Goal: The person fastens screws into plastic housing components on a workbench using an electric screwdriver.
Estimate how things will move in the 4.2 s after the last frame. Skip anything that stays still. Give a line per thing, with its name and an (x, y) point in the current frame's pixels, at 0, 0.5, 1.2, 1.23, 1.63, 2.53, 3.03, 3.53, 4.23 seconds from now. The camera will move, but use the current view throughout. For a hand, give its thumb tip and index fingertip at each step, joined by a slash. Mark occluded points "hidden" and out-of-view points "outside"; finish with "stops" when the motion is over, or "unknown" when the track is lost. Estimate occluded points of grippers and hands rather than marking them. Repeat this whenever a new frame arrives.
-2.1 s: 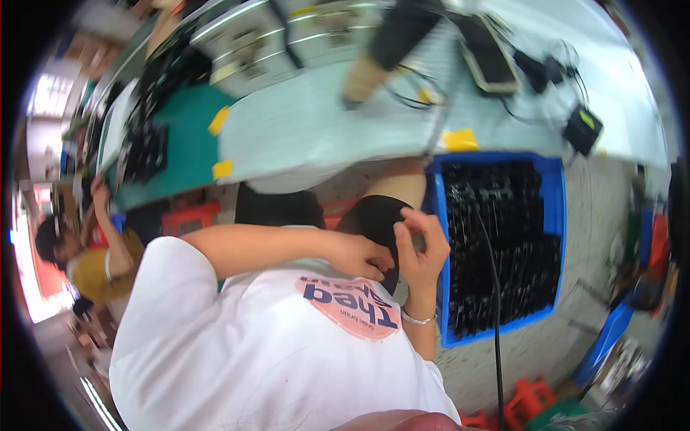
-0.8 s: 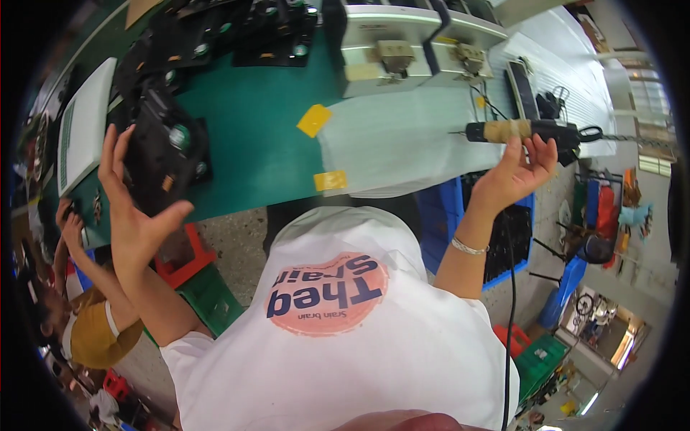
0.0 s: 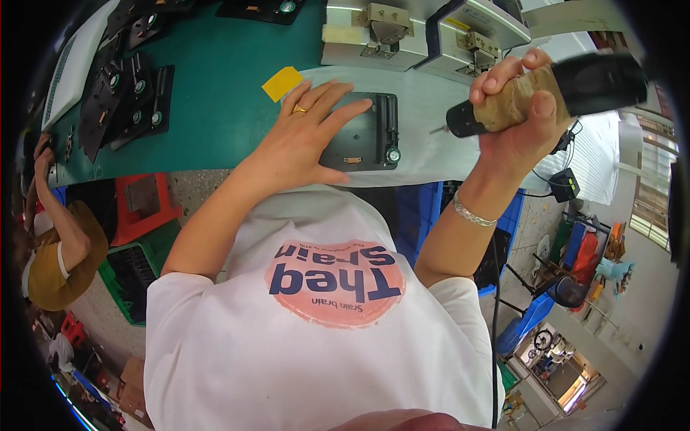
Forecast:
black electric screwdriver with taped grip: (550, 94) (559, 71) (547, 47) (548, 48) (542, 37) (537, 130) (529, 140) (519, 147) (523, 151)
right hand: (543, 94)/(536, 50) (551, 46)/(517, 29) outside (502, 0)/outside outside (507, 121)/(523, 65) (493, 128)/(516, 76) (460, 129)/(508, 70) (444, 125)/(520, 85)

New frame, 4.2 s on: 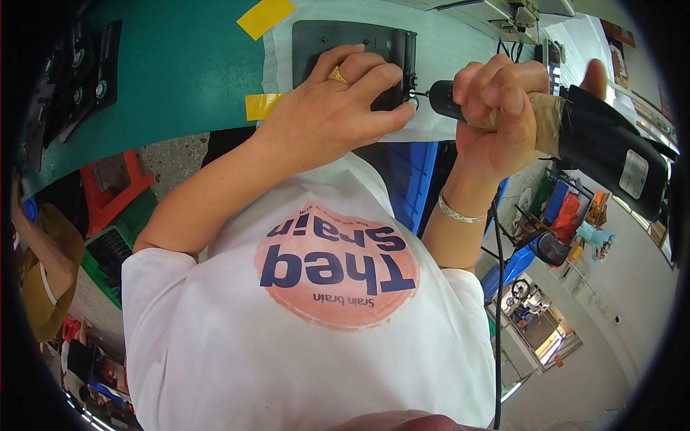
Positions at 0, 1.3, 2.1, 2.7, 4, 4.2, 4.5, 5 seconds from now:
black electric screwdriver with taped grip: (556, 125) (616, 51) (614, 40) hidden (556, 141) (548, 147) (552, 145) (635, 131)
left hand: (373, 124)/(405, 112) (376, 121)/(406, 110) (376, 123)/(407, 108) (374, 126)/(406, 108) (373, 125)/(403, 102) (374, 125)/(403, 102) (376, 122)/(406, 99) (366, 125)/(400, 83)
right hand: (509, 90)/(587, 69) (588, 1)/outside outside unknown

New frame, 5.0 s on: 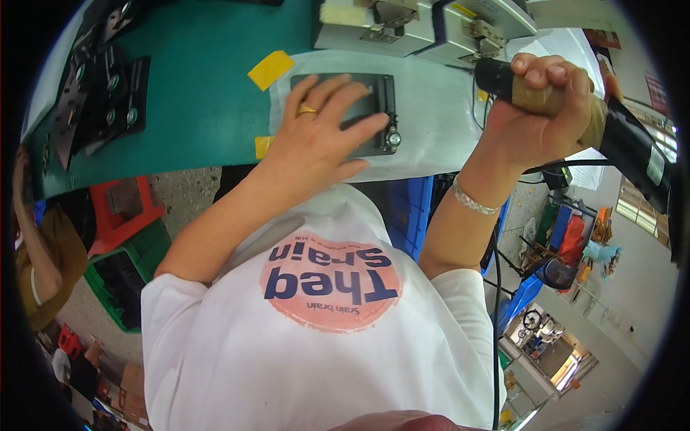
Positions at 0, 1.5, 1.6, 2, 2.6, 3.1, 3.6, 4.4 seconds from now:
black electric screwdriver with taped grip: (591, 119) (577, 58) (576, 57) (581, 63) (497, 134) (474, 128) (469, 130) (489, 128)
left hand: (356, 163)/(380, 124) (332, 164)/(345, 124) (331, 163)/(345, 124) (334, 160)/(337, 133) (334, 159)/(343, 144) (334, 159)/(343, 143) (336, 161)/(344, 144) (337, 164)/(338, 148)
right hand: (577, 80)/(561, 74) (556, 25)/(577, 17) (553, 23)/(574, 12) (558, 29)/(578, 17) (460, 123)/(499, 63) (423, 114)/(467, 58) (417, 121)/(463, 57) (432, 115)/(487, 77)

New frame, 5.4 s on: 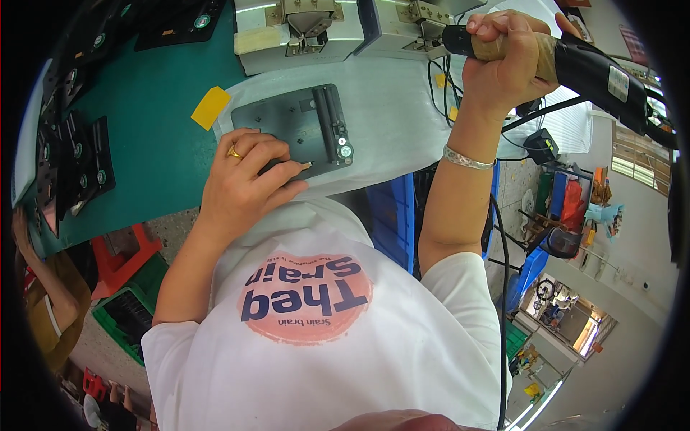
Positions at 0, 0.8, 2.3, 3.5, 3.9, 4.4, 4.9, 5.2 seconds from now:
black electric screwdriver with taped grip: (554, 59) (551, 93) (367, 157) (498, 133) (517, 148) (494, 133) (488, 132) (491, 124)
black plastic housing plate: (291, 131) (292, 135) hidden (298, 131) (175, 122) (202, 101) (176, 107) (176, 109)
left hand: (297, 185)/(291, 171) (289, 184)/(275, 152) unknown
right hand: (519, 24)/(517, 26) (524, 64)/(525, 32) (302, 154)/(357, 59) (466, 111)/(491, 65) (505, 127)/(528, 105) (472, 109)/(501, 86) (470, 110)/(468, 104) (468, 106)/(492, 78)

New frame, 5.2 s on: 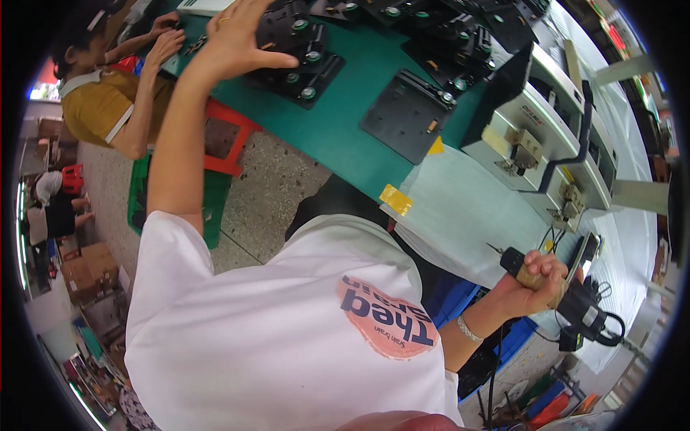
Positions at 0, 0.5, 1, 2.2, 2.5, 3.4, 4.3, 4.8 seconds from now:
black electric screwdriver with taped grip: (561, 291) (567, 301) (609, 230) (605, 232) (577, 278) (554, 285) (616, 229) (612, 194)
black plastic housing plate: (270, 30) (316, 48) (455, 217) (455, 214) stops
left hand: (285, 61)/outside (303, 101)/(335, 14) (436, 255)/(486, 215) (438, 251)/(471, 219) (438, 265)/(471, 259) (445, 259)/(470, 257) (448, 260)/(474, 257) (451, 259)/(470, 253)
right hand: (557, 271)/(579, 262) (567, 283)/(589, 273) (602, 195)/(599, 188) (592, 190)/(614, 169) (566, 256)/(600, 233) (536, 253)/(582, 250) (613, 197)/(597, 189) (595, 155)/(604, 146)

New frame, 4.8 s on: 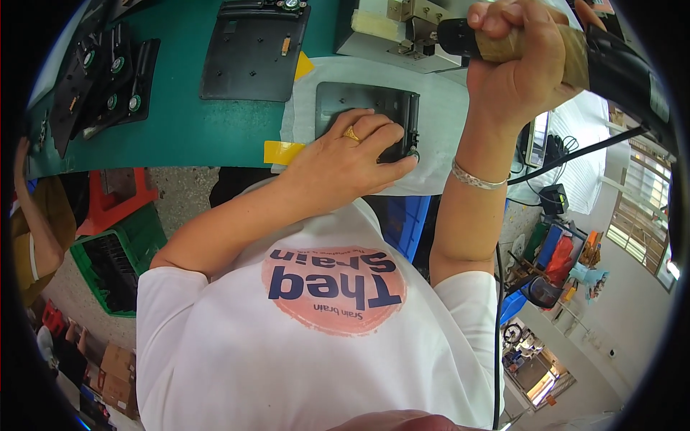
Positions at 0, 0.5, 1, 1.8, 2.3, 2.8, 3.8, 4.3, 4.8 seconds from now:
black electric screwdriver with taped grip: (580, 58) (587, 67) (573, 60) (537, 201) (549, 231) (541, 233) (530, 205) (525, 191) (599, 185)
right hand: (539, 7)/outside (550, 10)/(588, 4) (527, 14)/outside (515, 182)/(562, 147) (539, 215)/(587, 193) (525, 222)/(581, 192) (507, 184)/(561, 151) (486, 161)/(543, 149) (591, 150)/(586, 143)

